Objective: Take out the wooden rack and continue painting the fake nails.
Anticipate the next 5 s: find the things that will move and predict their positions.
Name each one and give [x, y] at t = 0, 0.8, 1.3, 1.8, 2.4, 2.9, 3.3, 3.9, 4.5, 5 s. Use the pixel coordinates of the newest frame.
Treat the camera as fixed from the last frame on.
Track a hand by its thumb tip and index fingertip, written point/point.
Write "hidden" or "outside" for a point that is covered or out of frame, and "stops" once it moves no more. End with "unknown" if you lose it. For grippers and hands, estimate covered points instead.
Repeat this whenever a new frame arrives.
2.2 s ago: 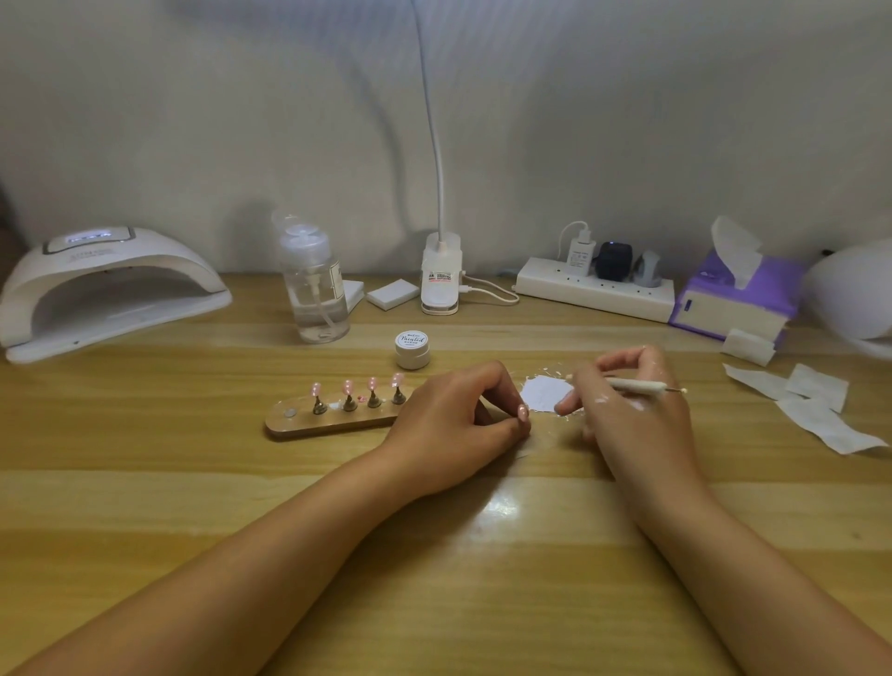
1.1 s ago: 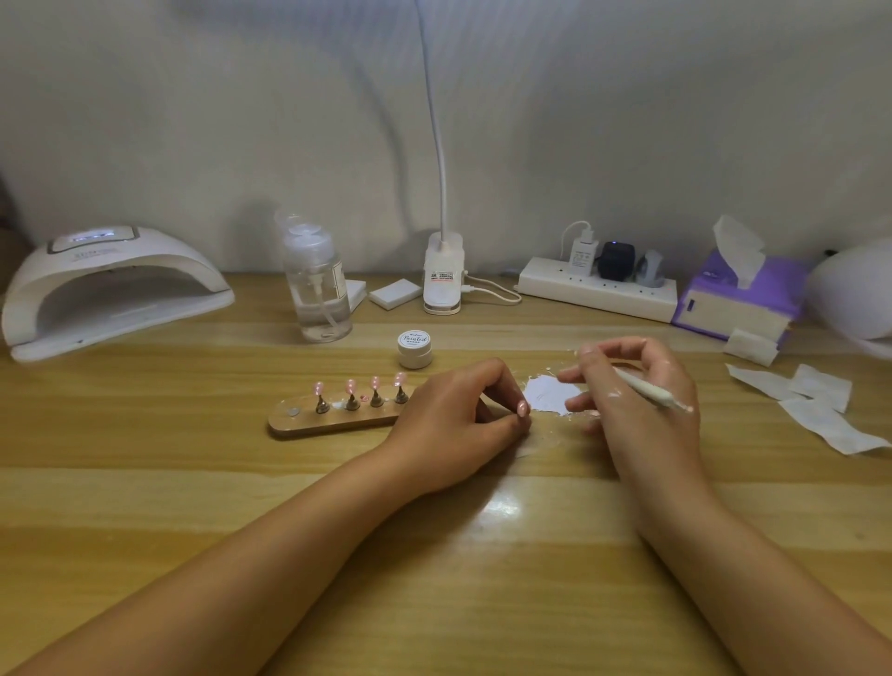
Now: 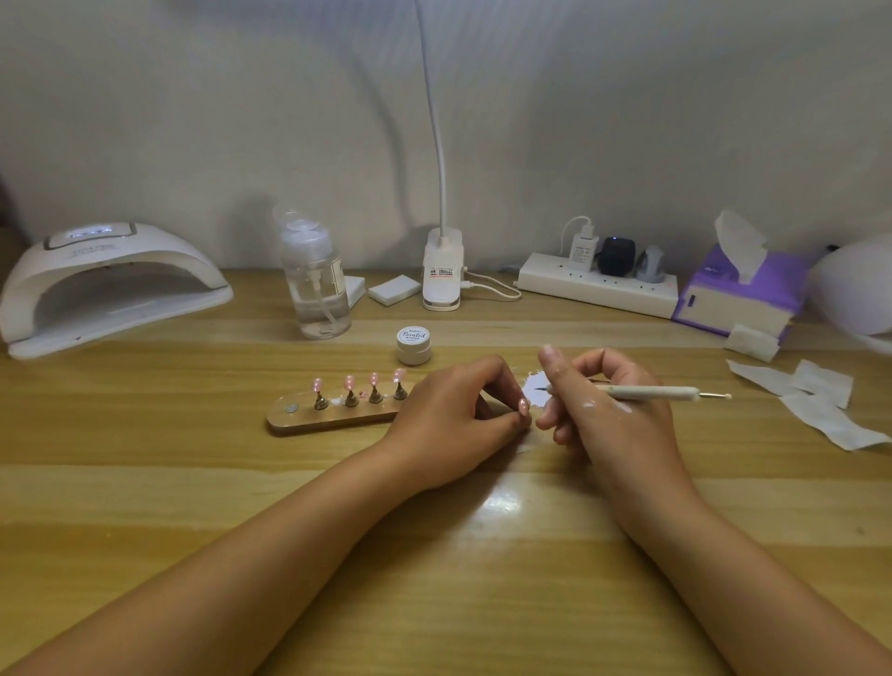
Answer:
right hand: [545, 342]/[561, 373] [544, 381]/[573, 395] [539, 384]/[568, 399] [538, 385]/[569, 398] [544, 386]/[573, 403] [540, 389]/[561, 408] [540, 387]/[571, 404] [544, 391]/[567, 410] [543, 391]/[559, 409] [542, 390]/[558, 409]

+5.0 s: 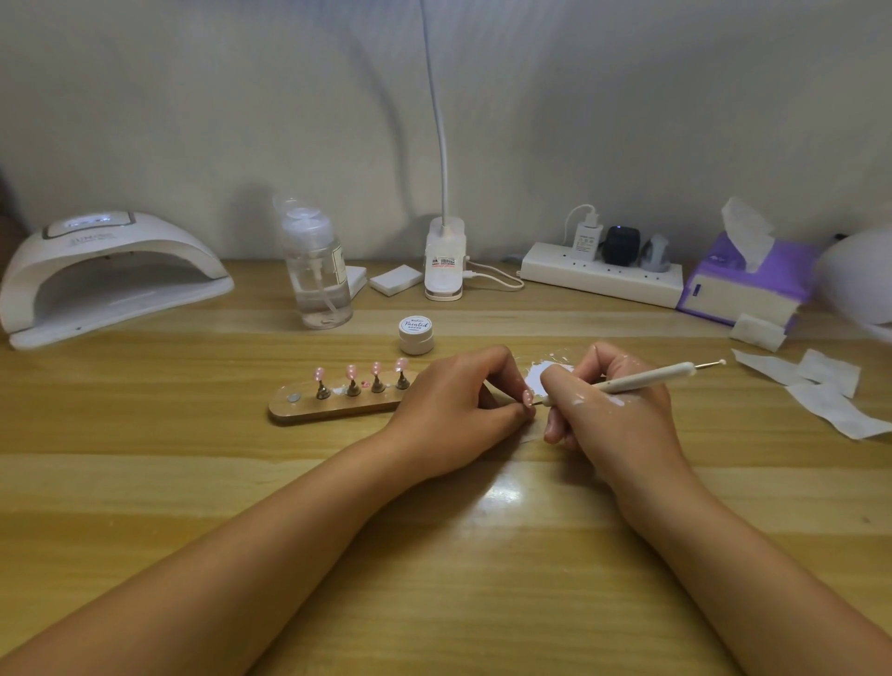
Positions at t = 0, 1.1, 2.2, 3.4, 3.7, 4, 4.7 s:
white nail dotting pen: [627, 382] [640, 366] [634, 380] stops
right hand: [546, 379]/[562, 398] [580, 323]/[588, 359] [556, 365]/[579, 380] [548, 379]/[579, 394] [551, 372]/[579, 386] stops

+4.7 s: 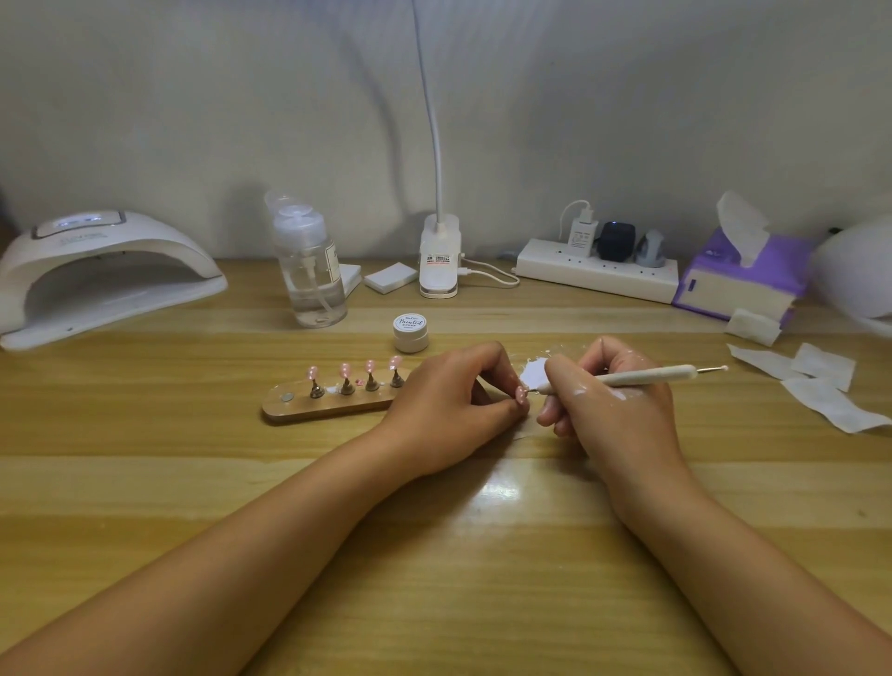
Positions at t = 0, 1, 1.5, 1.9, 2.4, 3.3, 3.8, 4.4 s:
white nail dotting pen: [627, 378] [627, 378] [617, 375] [618, 363] [632, 367] [634, 361] [538, 387] hidden
wooden nail rack: [354, 400] [354, 400] [354, 400] [354, 400] [354, 400] [354, 400] [348, 393] [357, 362]
pink fake nail on metal stand: [521, 396] [521, 395] [516, 374] [514, 371] [529, 365] [285, 378] [290, 388] [306, 375]
left hand: [525, 399]/[520, 398] [526, 401]/[523, 399] [519, 377]/[519, 377] [514, 379]/[516, 376] [522, 365]/[520, 366] [297, 392]/[289, 385] [321, 417]/[305, 363] [342, 390]/[327, 351]
right hand: [547, 369]/[569, 380] [549, 358]/[574, 381] [556, 327]/[577, 361] [577, 332]/[587, 341] [587, 338]/[604, 355] [583, 346]/[591, 360] [522, 382]/[515, 356] [494, 417]/[476, 401]

